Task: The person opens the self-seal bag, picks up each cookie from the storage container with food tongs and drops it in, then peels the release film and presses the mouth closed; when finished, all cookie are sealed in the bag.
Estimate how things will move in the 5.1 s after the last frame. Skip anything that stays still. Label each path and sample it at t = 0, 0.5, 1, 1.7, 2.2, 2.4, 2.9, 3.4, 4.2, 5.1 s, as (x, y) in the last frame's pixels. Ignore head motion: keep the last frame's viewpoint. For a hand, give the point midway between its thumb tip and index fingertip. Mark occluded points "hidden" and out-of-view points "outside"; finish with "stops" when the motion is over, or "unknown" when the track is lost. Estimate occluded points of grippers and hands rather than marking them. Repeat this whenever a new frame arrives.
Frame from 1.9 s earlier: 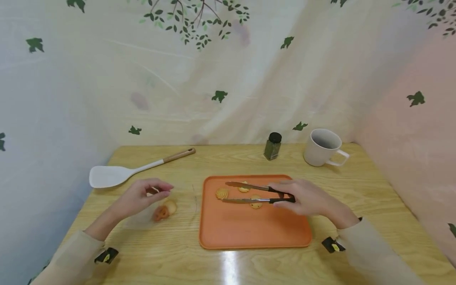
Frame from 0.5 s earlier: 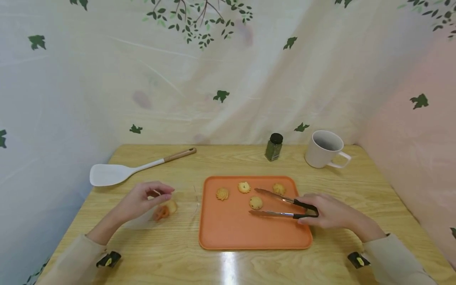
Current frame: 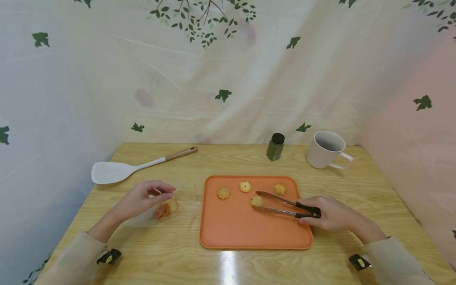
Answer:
metal tongs with black handles: (287, 206) (288, 207) (292, 207) (306, 210) (286, 204) (269, 199) (213, 192) (189, 194) (188, 194) (216, 191)
round golden cookie: (257, 202) (260, 202) (269, 203) (278, 202) (259, 197) (242, 194) (189, 191) (168, 193) stops
right hand: (297, 212) (297, 213) (301, 212) (315, 217) (296, 208) (280, 202) (229, 200) (200, 198) (204, 198) (233, 197)

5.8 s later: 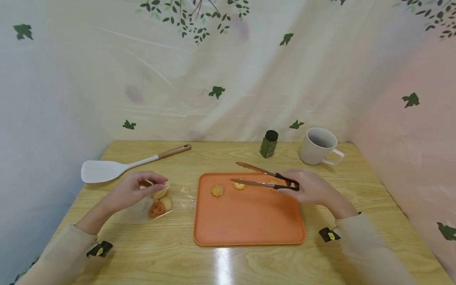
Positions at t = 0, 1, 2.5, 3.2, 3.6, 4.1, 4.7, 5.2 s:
metal tongs with black handles: (266, 179) (303, 192) (302, 194) (275, 191) (237, 191) (208, 193) (196, 194) (196, 194)
golden swirl cookie: (273, 184) (273, 184) (273, 187) (246, 188) (208, 191) (182, 195) (175, 194) (173, 195)
right hand: (276, 185) (312, 198) (311, 200) (286, 196) (249, 194) (222, 199) (213, 201) (212, 201)

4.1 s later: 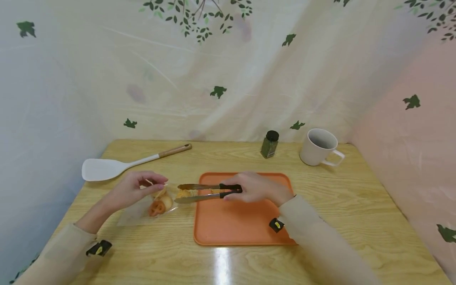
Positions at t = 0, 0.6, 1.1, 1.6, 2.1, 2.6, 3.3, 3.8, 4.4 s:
metal tongs with black handles: (209, 192) (197, 194) (196, 194) (203, 196) (241, 189) (264, 188) (267, 189) stops
golden swirl cookie: (183, 194) (176, 193) (174, 194) stops
right hand: (223, 198) (214, 201) (213, 201) (220, 203) (253, 196) (276, 195) stops

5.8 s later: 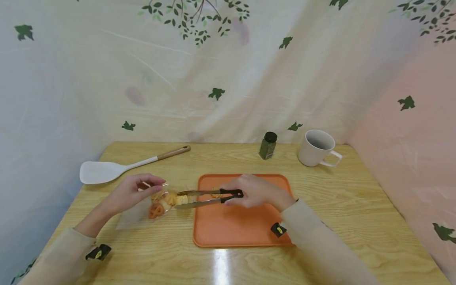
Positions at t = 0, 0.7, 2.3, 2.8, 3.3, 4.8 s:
metal tongs with black handles: (209, 198) (205, 195) hidden (231, 193) (240, 193) (253, 196)
pale ring-shaped cookie: (182, 199) (180, 198) (176, 213) stops

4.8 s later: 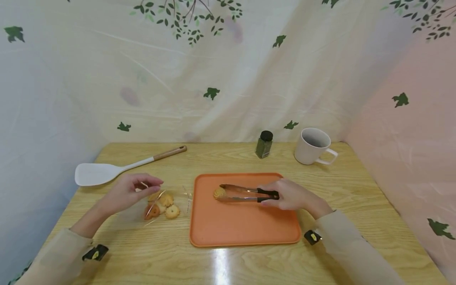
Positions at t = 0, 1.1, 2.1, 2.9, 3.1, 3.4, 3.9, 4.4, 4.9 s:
metal tongs with black handles: (249, 195) (212, 195) (199, 191) (209, 190) (221, 187) (250, 185) (306, 179) (340, 206) (344, 208)
golden swirl cookie: (219, 193) (184, 196) (174, 193) (173, 197) stops
right hand: (259, 199) (227, 201) (210, 197) (223, 197) (234, 192) (262, 192) (313, 188) (344, 204) (346, 205)

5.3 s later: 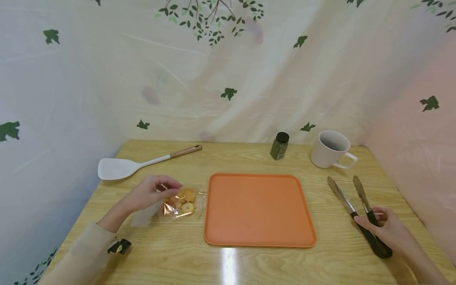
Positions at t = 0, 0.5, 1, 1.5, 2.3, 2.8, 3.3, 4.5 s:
clear self-seal bag: (170, 205) (170, 204) (172, 202) (172, 202) (174, 201) (174, 201) (178, 200) (256, 208)
left hand: (180, 190) (180, 189) (185, 175) (199, 178) (199, 179) (199, 180) (188, 172) (224, 193)
right hand: (367, 211) (367, 211) (311, 199) (211, 224) (192, 213) (194, 214) (201, 199) (288, 190)

